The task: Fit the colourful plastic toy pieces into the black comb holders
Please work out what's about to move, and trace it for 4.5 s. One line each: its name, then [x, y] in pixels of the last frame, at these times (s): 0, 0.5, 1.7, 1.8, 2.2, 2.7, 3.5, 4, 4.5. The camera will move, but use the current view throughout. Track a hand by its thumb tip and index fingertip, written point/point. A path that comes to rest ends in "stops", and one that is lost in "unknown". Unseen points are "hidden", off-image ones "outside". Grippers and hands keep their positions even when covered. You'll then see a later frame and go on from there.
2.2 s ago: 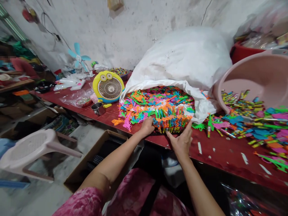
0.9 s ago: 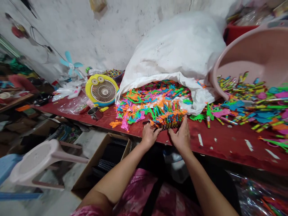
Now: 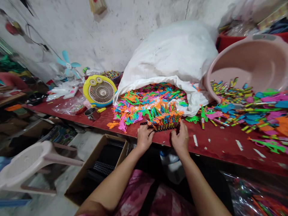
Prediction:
black comb holder filled with colourful toy pieces: [165, 119] [164, 121] [183, 121] [183, 120] [186, 117] [183, 118] [182, 121] [181, 122] [183, 124]
left hand: [153, 132]/[155, 131] [166, 139]/[170, 133] [176, 136]/[176, 130] [175, 130]/[170, 121] [184, 115]/[181, 103] [192, 126]/[187, 107] [190, 130]/[198, 111] [186, 126]/[188, 118] [185, 126]/[187, 117]
right hand: [174, 130]/[179, 119] [173, 134]/[176, 128] [192, 129]/[194, 122] [193, 131]/[196, 120] [185, 130]/[195, 116] [182, 124]/[183, 111] [181, 127]/[183, 115] [193, 124]/[191, 116] [203, 124]/[203, 126]

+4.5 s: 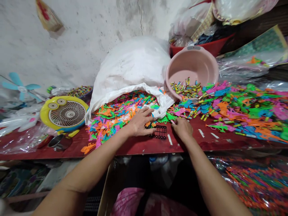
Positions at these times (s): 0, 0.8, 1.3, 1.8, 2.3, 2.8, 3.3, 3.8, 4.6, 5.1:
black comb holder filled with colourful toy pieces: [154, 129] [147, 129] [142, 131] [142, 130] [143, 131] [143, 131] [144, 130] [142, 127] [141, 131] [136, 134]
green plastic toy piece: [171, 118] [178, 124] [158, 126] [153, 124] hidden hidden hidden hidden hidden hidden
left hand: [155, 130]/[156, 121] [152, 127]/[151, 123] [151, 126]/[149, 122] [150, 127]/[150, 123] [152, 128]/[153, 122] [152, 127]/[150, 123] [151, 129]/[154, 121] [147, 129]/[150, 114] [148, 126]/[149, 116] [133, 136]/[139, 124]
right hand: [173, 123]/[174, 124] [174, 134]/[178, 137] [153, 132]/[156, 136] [151, 133]/[152, 135] [152, 133]/[151, 133] [153, 135]/[153, 122] [154, 139]/[155, 122] [149, 134]/[152, 118] [149, 139]/[151, 122] [150, 145]/[147, 137]

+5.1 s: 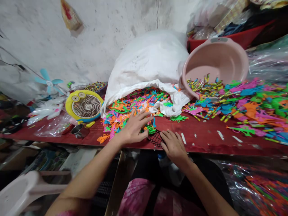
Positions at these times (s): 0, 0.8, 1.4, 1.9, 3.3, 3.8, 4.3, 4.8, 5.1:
black comb holder filled with colourful toy pieces: [149, 130] [143, 129] [144, 125] [146, 124] [145, 124] [146, 124] [147, 123] stops
left hand: [148, 131]/[154, 120] [142, 140]/[140, 141] [140, 133]/[139, 134] [145, 134]/[141, 125] [146, 133]/[141, 128] [144, 131]/[141, 126] [153, 134]/[141, 119] [149, 123]/[149, 118] [150, 127]/[148, 117]
right hand: [163, 142]/[160, 134] [155, 148]/[151, 144] [154, 147]/[150, 142] [153, 130]/[152, 131] [152, 130]/[152, 129] [152, 131]/[151, 129] [155, 131]/[153, 130] [152, 131]/[152, 131] [155, 132]/[153, 130]

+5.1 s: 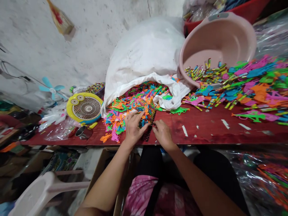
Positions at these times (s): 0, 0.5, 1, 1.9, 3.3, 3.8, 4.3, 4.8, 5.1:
black comb holder filled with colourful toy pieces: [147, 117] [143, 118] [143, 117] [143, 115] [143, 116] [140, 116] [139, 115] [145, 117] [155, 116]
left hand: [148, 123]/[145, 112] [140, 122]/[137, 113] [139, 122]/[138, 114] [140, 121]/[138, 115] [145, 111]/[144, 105] [126, 127]/[125, 125] [138, 130]/[136, 126] [151, 137]/[143, 129] [166, 145]/[159, 134]
right hand: [155, 127]/[153, 126] [152, 129]/[152, 129] [143, 125]/[146, 121] [142, 125]/[144, 125] [144, 125]/[145, 123] [141, 125]/[143, 124] [141, 123]/[143, 125] [150, 126]/[151, 124] [162, 122]/[162, 120]

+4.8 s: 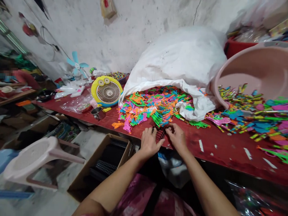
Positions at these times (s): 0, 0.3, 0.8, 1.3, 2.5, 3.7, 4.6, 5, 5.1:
black comb holder filled with colourful toy pieces: [163, 119] [174, 121] [174, 122] [175, 121] [176, 122] [183, 124] [189, 127] stops
orange toy piece with striped stem: hidden hidden hidden hidden hidden [237, 131] [213, 136] [206, 137] [206, 137]
left hand: [164, 140]/[157, 129] [180, 152]/[174, 140] [178, 152]/[176, 142] [177, 148]/[176, 142] [191, 150]/[186, 142] [191, 157]/[193, 147] [187, 122]/[187, 115] [190, 122]/[188, 122] [191, 122]/[188, 121]
right hand: [167, 128]/[167, 127] [181, 129]/[180, 127] [182, 131]/[181, 133] [181, 131]/[180, 133] [219, 128]/[219, 127] [234, 145]/[229, 141] [204, 142]/[205, 144] [201, 142]/[202, 143] [200, 141]/[202, 143]

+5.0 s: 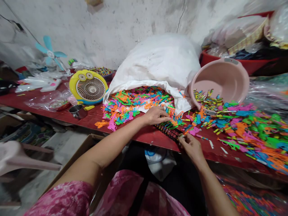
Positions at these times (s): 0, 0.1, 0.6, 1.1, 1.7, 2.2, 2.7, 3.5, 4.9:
black comb holder filled with colourful toy pieces: [168, 125] [169, 125] [165, 125] [165, 124] [158, 121] [159, 119] [155, 123] hidden [160, 120]
orange toy piece with striped stem: [183, 133] [183, 133] [180, 129] [174, 128] hidden hidden hidden hidden hidden
green toy piece with striped stem: hidden hidden hidden hidden hidden hidden hidden [197, 126] [161, 136]
left hand: [171, 120]/[170, 120] [172, 120]/[169, 119] [171, 120]/[165, 119] [174, 122]/[169, 117] [177, 125]/[173, 124] [174, 125]/[172, 124] [158, 132]/[162, 125] unknown
right hand: [179, 137]/[180, 138] [178, 136]/[180, 138] [174, 133]/[175, 137] [170, 133]/[171, 134] [169, 134]/[170, 133] [176, 136]/[175, 133] [202, 137]/[197, 136] [189, 134]/[189, 133] [158, 136]/[156, 135]

